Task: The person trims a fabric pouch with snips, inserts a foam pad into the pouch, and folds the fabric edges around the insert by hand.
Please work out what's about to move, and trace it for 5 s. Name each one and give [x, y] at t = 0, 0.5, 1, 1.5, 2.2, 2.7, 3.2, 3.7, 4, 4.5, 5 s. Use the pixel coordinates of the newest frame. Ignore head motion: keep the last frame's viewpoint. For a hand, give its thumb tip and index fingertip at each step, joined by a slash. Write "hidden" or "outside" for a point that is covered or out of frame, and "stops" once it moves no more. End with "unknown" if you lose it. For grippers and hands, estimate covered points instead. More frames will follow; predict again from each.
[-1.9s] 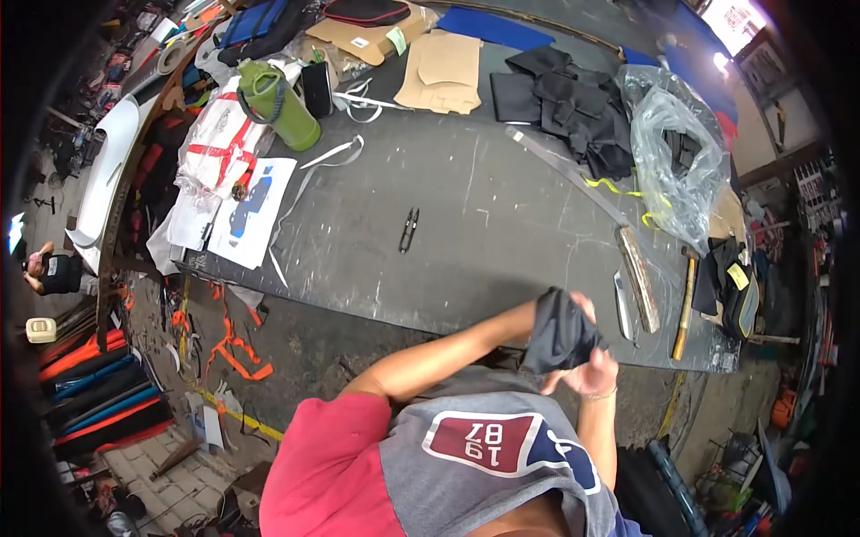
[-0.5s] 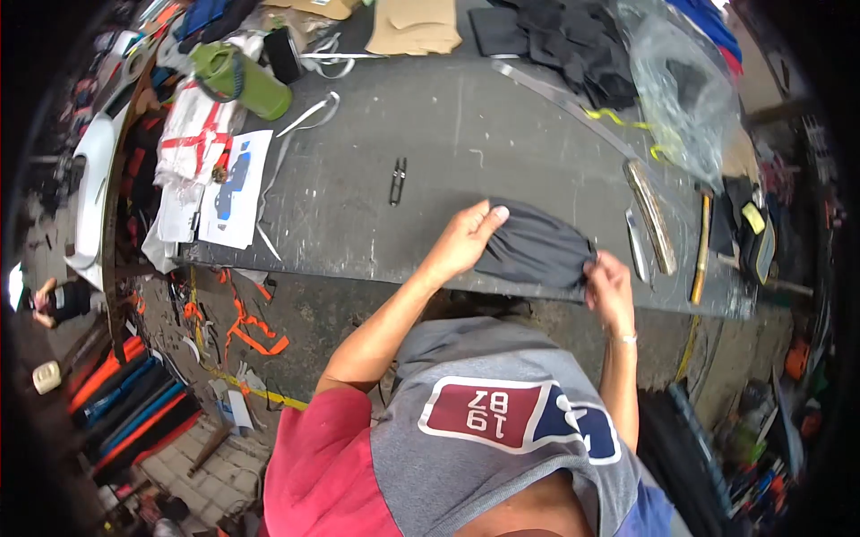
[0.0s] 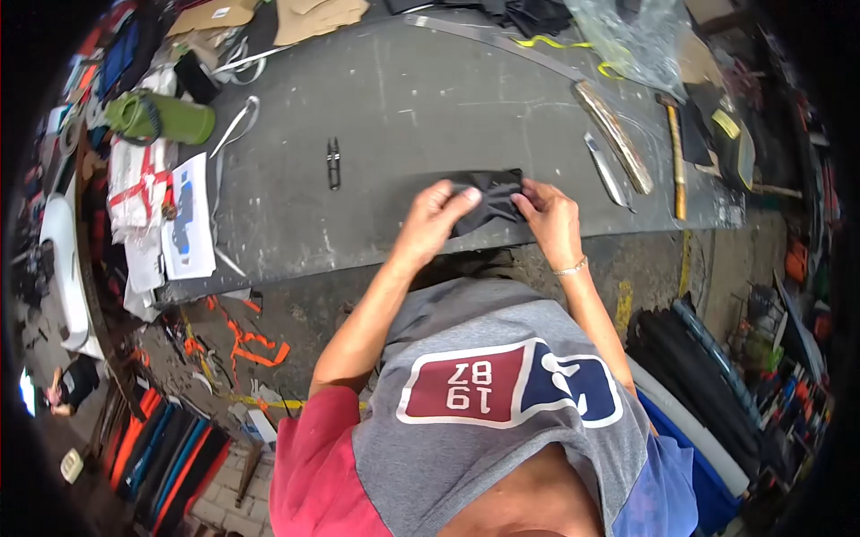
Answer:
black fabric pouch: [488, 199] [498, 206] [501, 226] [500, 201] [492, 215] [499, 213] [508, 211] [511, 229] [529, 248] [536, 235] [549, 263]
left hand: [471, 196]/[475, 196] [464, 213]/[448, 224] [429, 196]/[482, 210] [466, 217]/[469, 207] [448, 190]/[466, 188] [471, 191]/[478, 194] [487, 198]/[493, 204] [504, 198]/[487, 208] [535, 207]/[512, 217] [548, 195]/[522, 203] [568, 228]/[542, 232]
right hand: [519, 198]/[529, 184] [555, 188]/[546, 186] [559, 215]/[560, 195] [548, 203]/[557, 218] [547, 214]/[544, 222] [510, 237]/[515, 212] [522, 220]/[516, 209] [497, 240]/[499, 230] [520, 272]/[505, 237] [532, 255]/[530, 233] [543, 277]/[529, 265]

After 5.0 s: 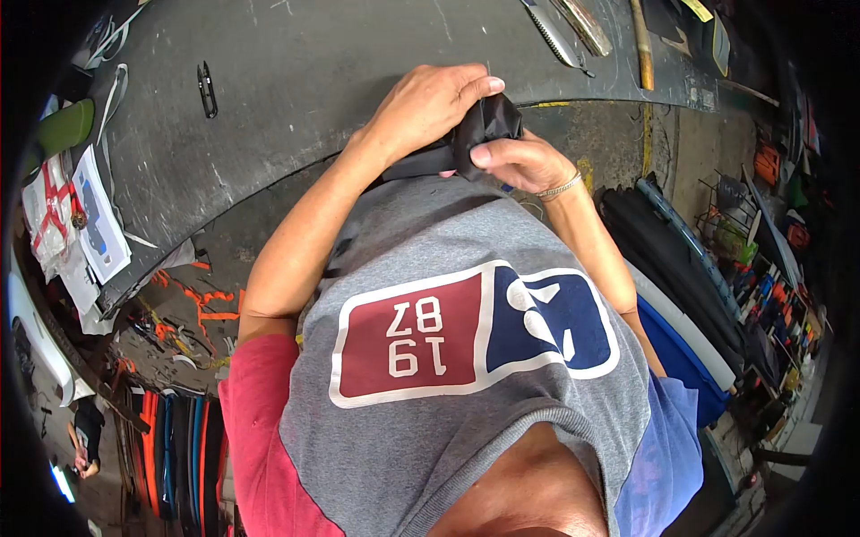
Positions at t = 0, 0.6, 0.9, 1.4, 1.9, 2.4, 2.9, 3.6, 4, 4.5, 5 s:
black fabric pouch: [481, 132] [477, 151] [448, 140] [463, 95] [459, 108] [464, 106] [456, 109] [432, 97] [403, 116] [398, 147] [422, 77]
left hand: [502, 82]/[467, 94] [507, 106]/[489, 112] [472, 82]/[459, 89] [428, 98]/[420, 98] [413, 105]/[425, 110] [426, 116]/[417, 99] [422, 116]/[407, 114] [384, 49]/[368, 74] [371, 48]/[367, 55] [359, 57]/[334, 80] [322, 65]/[330, 61]
right hand: [475, 149]/[453, 137] [482, 176]/[458, 164] [467, 122]/[430, 119] [438, 135]/[440, 110] [455, 146]/[458, 126] [462, 113]/[452, 101] [462, 105]/[452, 110] [442, 153]/[447, 119] [437, 153]/[487, 151] [444, 144]/[449, 136] [464, 97]/[465, 112]

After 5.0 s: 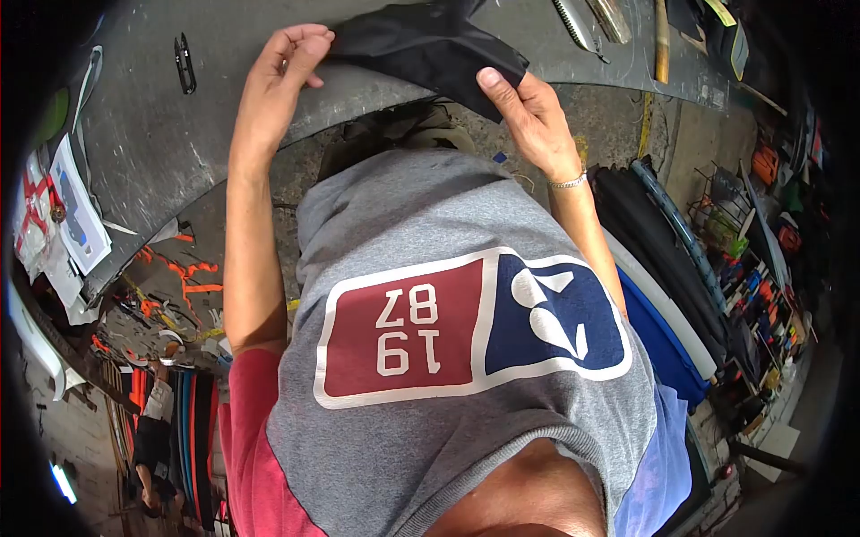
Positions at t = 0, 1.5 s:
black fabric pouch: [430, 51] [410, 61]
left hand: [314, 33]/[324, 28] [361, 39]/[364, 8]
right hand: [477, 77]/[475, 92] [438, 85]/[431, 65]

